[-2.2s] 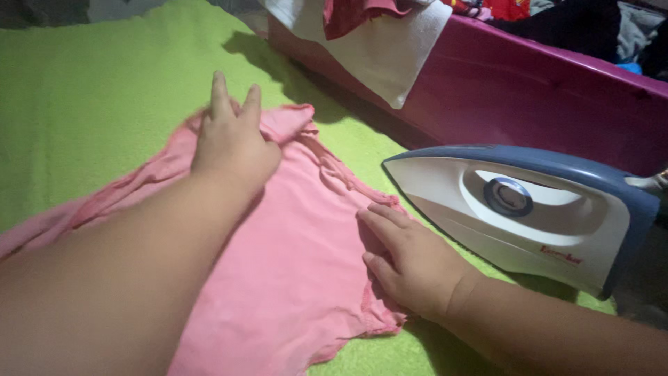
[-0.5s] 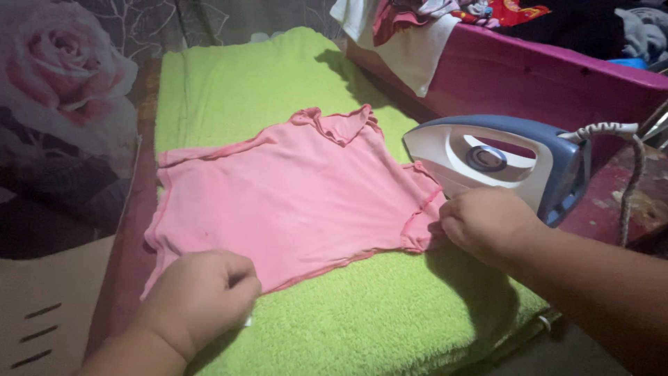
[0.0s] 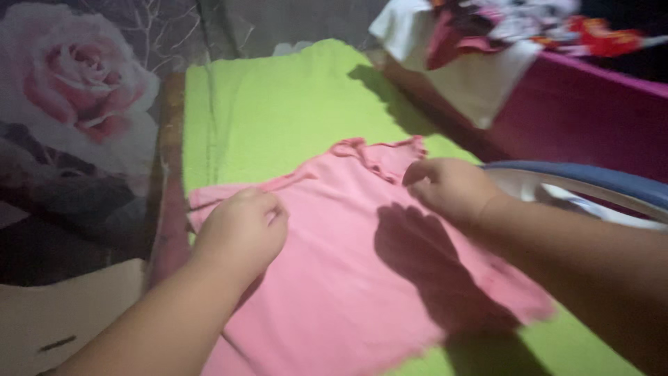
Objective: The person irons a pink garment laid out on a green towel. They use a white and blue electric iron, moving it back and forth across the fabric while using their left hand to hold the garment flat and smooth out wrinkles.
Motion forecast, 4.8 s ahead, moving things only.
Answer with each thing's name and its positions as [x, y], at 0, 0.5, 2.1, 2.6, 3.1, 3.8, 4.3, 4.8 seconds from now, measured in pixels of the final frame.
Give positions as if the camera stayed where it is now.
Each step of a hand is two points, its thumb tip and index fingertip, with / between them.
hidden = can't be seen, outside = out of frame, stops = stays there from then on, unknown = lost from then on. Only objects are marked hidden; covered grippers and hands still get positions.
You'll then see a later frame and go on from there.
pink garment: [329, 266] [335, 219] [293, 217] [320, 230] [383, 284] [588, 347] [561, 288] [570, 239]
white and blue electric iron: [590, 198] [590, 198] [590, 198] [590, 198] [555, 238] [567, 208] [580, 206] [589, 239]
left hand: [278, 216]/[277, 215] [271, 167]/[270, 163] [256, 171]/[239, 139] [250, 200]/[216, 169] [454, 269]/[426, 214] [620, 345]/[582, 289] [590, 250]/[570, 248] [602, 215]/[580, 205]
right hand: [419, 192]/[408, 185] [417, 126]/[419, 129] [371, 130]/[358, 113] [417, 189]/[423, 165] [578, 189]/[564, 159] outside outside outside

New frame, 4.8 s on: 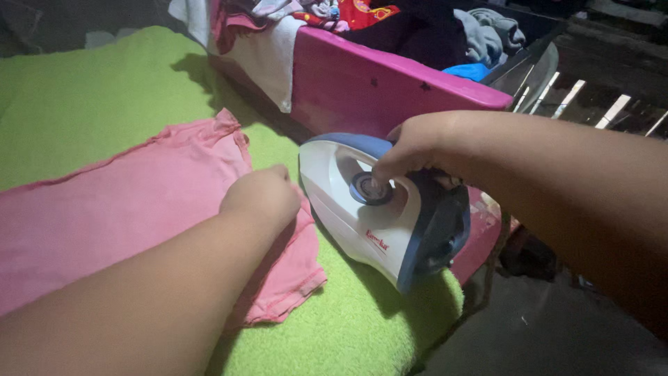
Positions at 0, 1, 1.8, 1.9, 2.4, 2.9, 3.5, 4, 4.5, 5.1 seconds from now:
pink garment: [115, 230] outside outside stops
white and blue electric iron: [381, 205] [247, 203] [207, 217] [215, 216] [198, 234] [235, 253] [244, 224] [228, 198] [238, 223] [326, 250]
left hand: [287, 191]/[281, 185] [152, 270]/[160, 267] [86, 284]/[63, 236] [87, 289]/[67, 237] [92, 272]/[63, 229] [79, 260]/[59, 220] [137, 240]/[127, 198] [132, 255]/[125, 205] [136, 234]/[125, 193] [137, 223]/[136, 203]
right hand: [382, 184]/[383, 168] [226, 183]/[236, 164] [171, 180]/[163, 149] [177, 182]/[159, 148] [141, 193]/[144, 160] [177, 207]/[187, 169] [191, 179]/[194, 146] [177, 156]/[185, 126] [189, 184]/[193, 148] [279, 198]/[282, 162]

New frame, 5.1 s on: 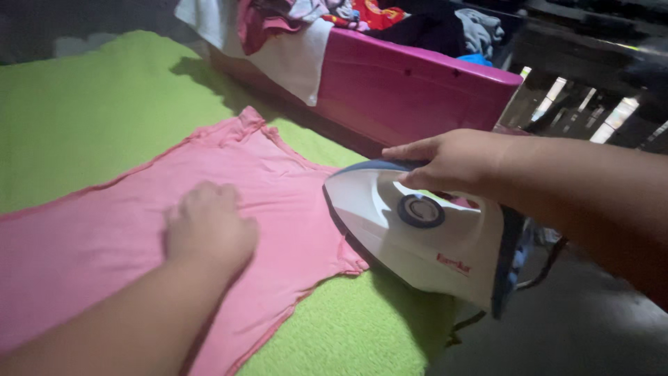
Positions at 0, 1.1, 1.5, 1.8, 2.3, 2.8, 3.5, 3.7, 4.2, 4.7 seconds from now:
white and blue electric iron: [430, 230] [371, 208] [334, 216] [357, 225] [441, 248] [351, 213] [450, 235] [411, 216] [312, 243] [336, 266]
left hand: [242, 220]/[230, 202] [239, 262]/[222, 227] [281, 282]/[256, 225] [288, 268]/[254, 217] [288, 256]/[253, 210] [280, 270]/[246, 221] [252, 271]/[225, 224] [242, 294]/[224, 243] [256, 348]/[211, 283] [206, 328]/[171, 270]
right hand: [397, 186]/[384, 156] [335, 168]/[316, 138] [297, 178]/[283, 149] [323, 183]/[312, 155] [408, 196]/[394, 172] [315, 174]/[305, 143] [404, 190]/[397, 162] [380, 166]/[367, 137] [267, 204]/[256, 173] [291, 224]/[277, 195]

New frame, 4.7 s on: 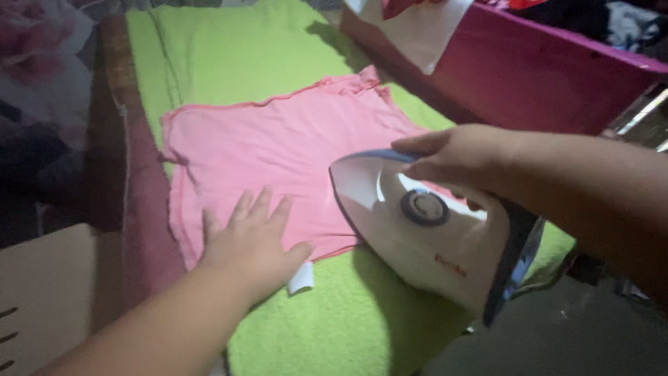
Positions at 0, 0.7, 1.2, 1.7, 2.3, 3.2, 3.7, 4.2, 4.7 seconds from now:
white and blue electric iron: [436, 228] [364, 188] [377, 203] [436, 211] [365, 181] [398, 211] [426, 167] [406, 165] [478, 196]
left hand: [308, 249]/[286, 195] [355, 284]/[297, 208] [290, 249]/[240, 194] [266, 215]/[210, 175] [269, 210]/[235, 164] [219, 190]/[187, 152] [265, 180]/[249, 150] [343, 197]/[319, 149] [326, 159]/[298, 122]
right hand: [404, 177]/[391, 149] [331, 122]/[318, 102] [339, 155]/[329, 131] [391, 149]/[376, 129] [327, 130]/[310, 97] [368, 173]/[345, 137] [400, 114]/[382, 89] [383, 118]/[370, 89] [457, 147]/[435, 115]

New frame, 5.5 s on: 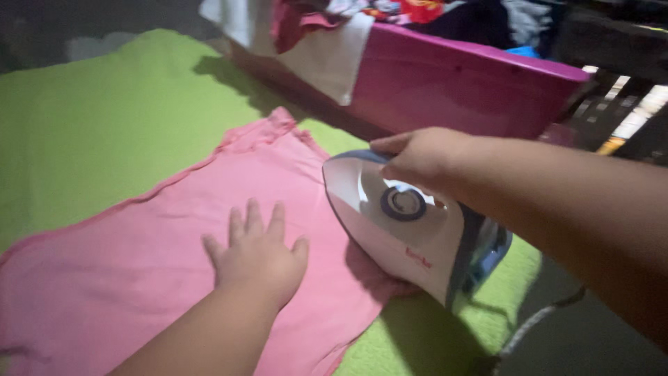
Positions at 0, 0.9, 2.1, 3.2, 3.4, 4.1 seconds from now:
white and blue electric iron: [413, 221] [424, 226] [347, 217] [334, 219] [319, 204] [327, 200]
left hand: [303, 242]/[276, 202] [329, 254]/[295, 214] [253, 231]/[229, 197] [221, 238]/[184, 205] [230, 246]/[193, 215] [228, 241]/[191, 211]
right hand: [377, 177]/[370, 146] [388, 183]/[370, 152] [307, 173]/[290, 143] [281, 177]/[268, 155] [275, 160]/[264, 140] [277, 158]/[267, 138]

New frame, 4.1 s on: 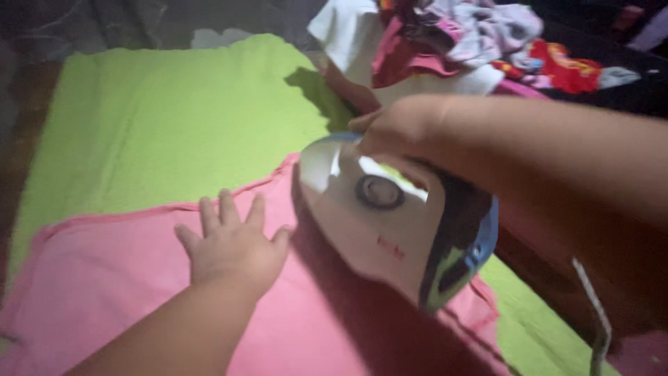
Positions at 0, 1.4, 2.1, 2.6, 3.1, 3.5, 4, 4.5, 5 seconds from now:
pink garment: [256, 303] [256, 303] [256, 303] [256, 303] [262, 241] [299, 250] [334, 254] [334, 254] [309, 253]
white and blue electric iron: [394, 214] [439, 253] [390, 205] [382, 228] [483, 249] [360, 234] [332, 248] [377, 299] [359, 250]
left hand: [285, 230]/[257, 192] [276, 217]/[251, 182] [279, 233]/[246, 191] [270, 226]/[245, 189] [171, 210]/[135, 189] [157, 237]/[152, 223] [245, 248]/[227, 204] [209, 216]/[200, 181] [184, 231]/[189, 210]
right hand: [356, 159]/[347, 138] [393, 188]/[390, 161] [358, 152]/[363, 129] [355, 174]/[346, 148] [426, 168]/[412, 144] [325, 168]/[314, 140] [295, 191]/[291, 164] [342, 237]/[334, 202] [323, 191]/[316, 175]

